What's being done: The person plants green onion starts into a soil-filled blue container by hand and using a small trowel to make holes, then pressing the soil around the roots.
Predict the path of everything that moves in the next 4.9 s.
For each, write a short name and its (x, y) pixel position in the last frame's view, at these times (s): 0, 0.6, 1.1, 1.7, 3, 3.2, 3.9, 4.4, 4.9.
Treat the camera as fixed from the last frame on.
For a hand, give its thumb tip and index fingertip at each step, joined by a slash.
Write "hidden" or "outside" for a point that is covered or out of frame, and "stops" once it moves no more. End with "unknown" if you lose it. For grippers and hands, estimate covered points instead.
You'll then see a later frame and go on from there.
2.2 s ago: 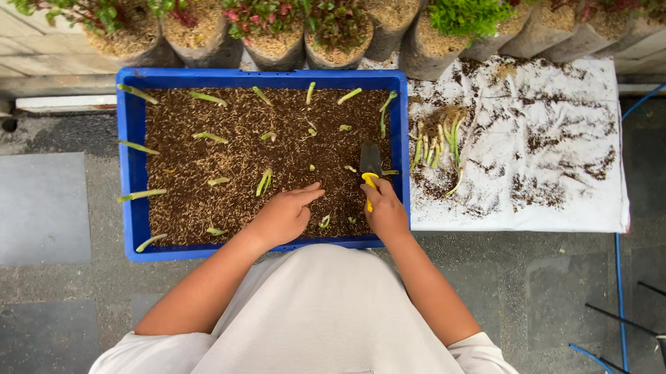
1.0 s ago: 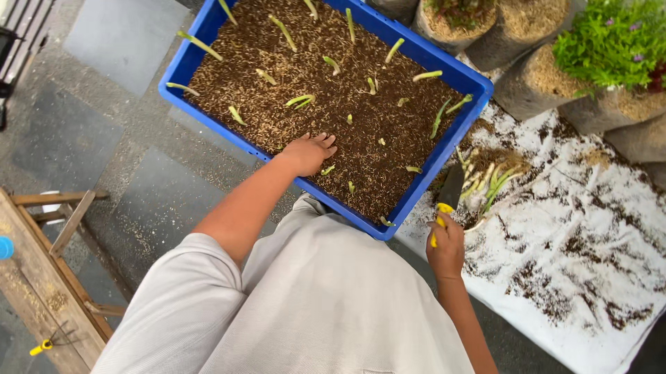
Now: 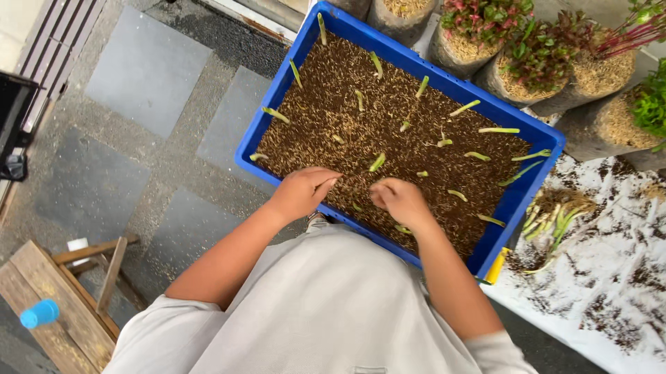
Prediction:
thick green onion start with roots: hidden hidden hidden hidden (550, 219) (566, 224) (581, 252) (571, 225) (554, 212)
left hand: (332, 177)/(343, 173) (321, 154)/(327, 155) (352, 165)/(358, 167) (361, 193)/(363, 186) (436, 237)/(440, 227) (441, 241)/(444, 232) (577, 283)/(593, 254) (602, 263)/(597, 247) (570, 241)/(574, 230)
right hand: (379, 186)/(372, 191) (363, 186)/(356, 184) (380, 182)/(375, 171) (486, 229)/(478, 216) (541, 232)/(555, 226) (561, 238)/(565, 236) (619, 238)/(613, 236) (586, 258)/(569, 231) (571, 253)/(578, 246)

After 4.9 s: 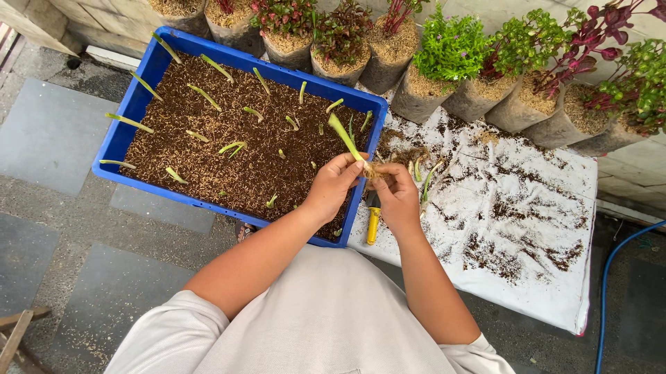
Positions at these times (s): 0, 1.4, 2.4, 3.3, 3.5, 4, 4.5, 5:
thick green onion start with roots: (349, 143) (323, 172) (319, 162) (322, 178) (329, 172) (316, 169) (325, 180) (319, 156)
left hand: (362, 162)/(369, 155) (337, 172)/(341, 167) (354, 176)/(352, 173) (357, 179)/(356, 168) (348, 168)/(360, 191) (358, 169)/(356, 188) (364, 174)/(358, 181) (361, 163)/(363, 176)
right hand: (376, 177)/(378, 169) (359, 184)/(366, 180) (352, 183)/(355, 161) (370, 174)/(364, 181) (366, 178)/(364, 180) (362, 182)/(359, 184) (362, 174)/(363, 185) (356, 179)/(364, 157)

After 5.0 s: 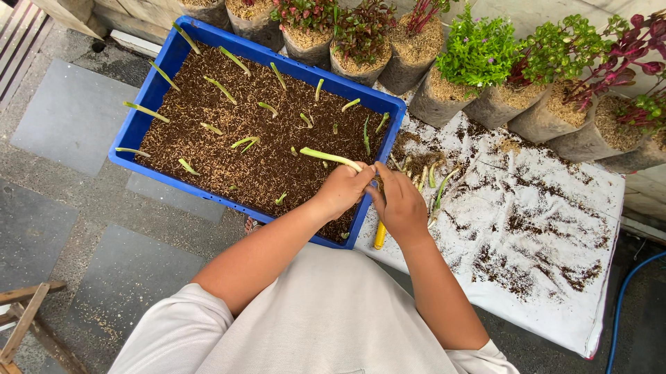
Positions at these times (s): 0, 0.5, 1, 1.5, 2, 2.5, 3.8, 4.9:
thick green onion start with roots: (332, 158) (352, 160) (364, 170) (357, 180) (339, 156) (284, 176) (97, 219) (170, 112)
left hand: (374, 168)/(376, 182) (389, 173)/(387, 190) (405, 180)/(399, 192) (396, 186)/(392, 195) (372, 173)/(369, 187) (321, 188)/(318, 207) (129, 234)/(127, 249) (113, 126)/(125, 125)
right hand: (368, 185)/(379, 163) (395, 188)/(395, 195) (403, 186)/(411, 197) (446, 187)/(441, 190) (425, 175)/(429, 172) (477, 174)/(462, 184) (91, 245)/(93, 215) (161, 121)/(161, 118)

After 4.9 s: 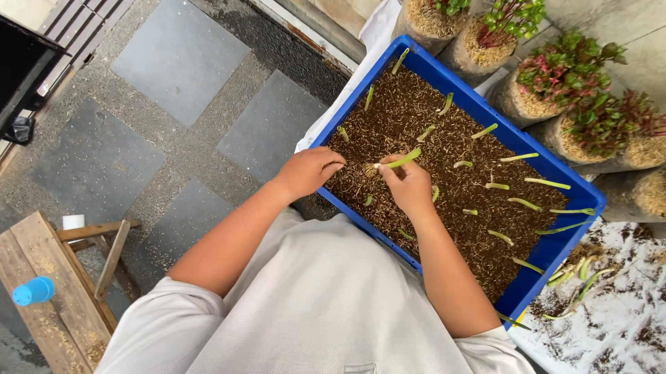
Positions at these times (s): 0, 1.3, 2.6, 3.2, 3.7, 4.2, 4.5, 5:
thick green onion start with roots: (396, 162) (353, 179) (351, 176) (344, 178) (350, 176) (352, 174) (350, 177) (357, 170)
left hand: (340, 163)/(344, 160) (328, 169)/(341, 175) (331, 168)/(335, 171) stops
right hand: (384, 168)/(383, 164) (355, 175)/(358, 173) (352, 175)/(354, 173) (348, 178)/(349, 173) (351, 178)/(354, 177) (349, 178)/(352, 170) (352, 181)/(354, 175) (347, 177)/(357, 175)

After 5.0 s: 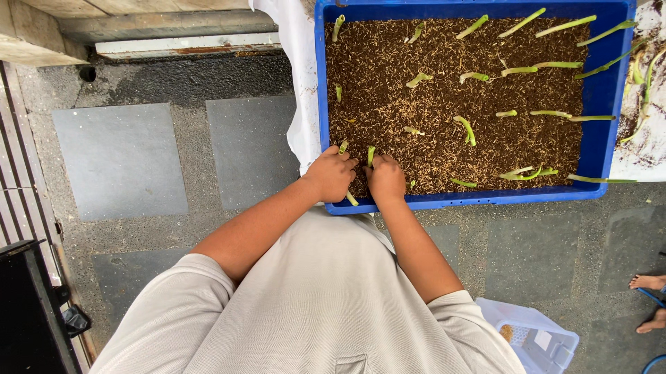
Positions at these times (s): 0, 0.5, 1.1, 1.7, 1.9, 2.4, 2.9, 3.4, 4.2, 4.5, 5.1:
left hand: (351, 178)/(349, 175) (351, 177)/(350, 176) (346, 177)/(358, 171) (351, 177)/(347, 179) (351, 178)/(348, 179) (349, 175)/(377, 163) (350, 175)/(381, 165) (351, 174)/(380, 165) (352, 176)/(381, 169) (352, 176)/(379, 171) (355, 170)/(366, 167)
right hand: (366, 170)/(374, 161) (368, 169)/(374, 165) (369, 171)/(375, 169) (369, 171)/(375, 167) (369, 168)/(376, 165) (369, 170)/(379, 169) (370, 194)/(367, 192) (369, 193)/(368, 180) (355, 188)/(364, 174) (359, 190)/(365, 175) (394, 184)/(384, 174)

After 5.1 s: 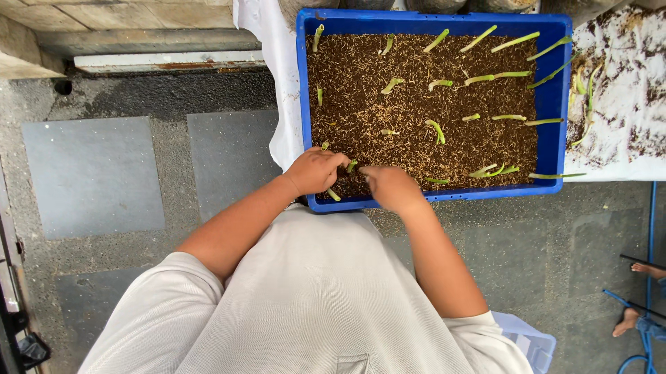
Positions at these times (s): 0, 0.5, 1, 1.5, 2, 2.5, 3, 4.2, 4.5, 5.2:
left hand: (335, 168)/(345, 166) (351, 169)/(353, 161) (350, 170)/(355, 164) (350, 170)/(355, 164) (351, 171)/(354, 167) (338, 173)/(342, 169) (326, 175)/(340, 170) (328, 178)/(344, 168) (329, 178)/(343, 171) (331, 167)/(349, 163)
right hand: (372, 179)/(363, 171) (370, 160)/(355, 150) (369, 164)/(358, 163) (360, 167)/(360, 169) (364, 171)/(359, 167) (379, 173)/(369, 168) (364, 191)/(361, 170) (356, 195)/(357, 183) (363, 193)/(358, 180) (364, 192)/(349, 181)

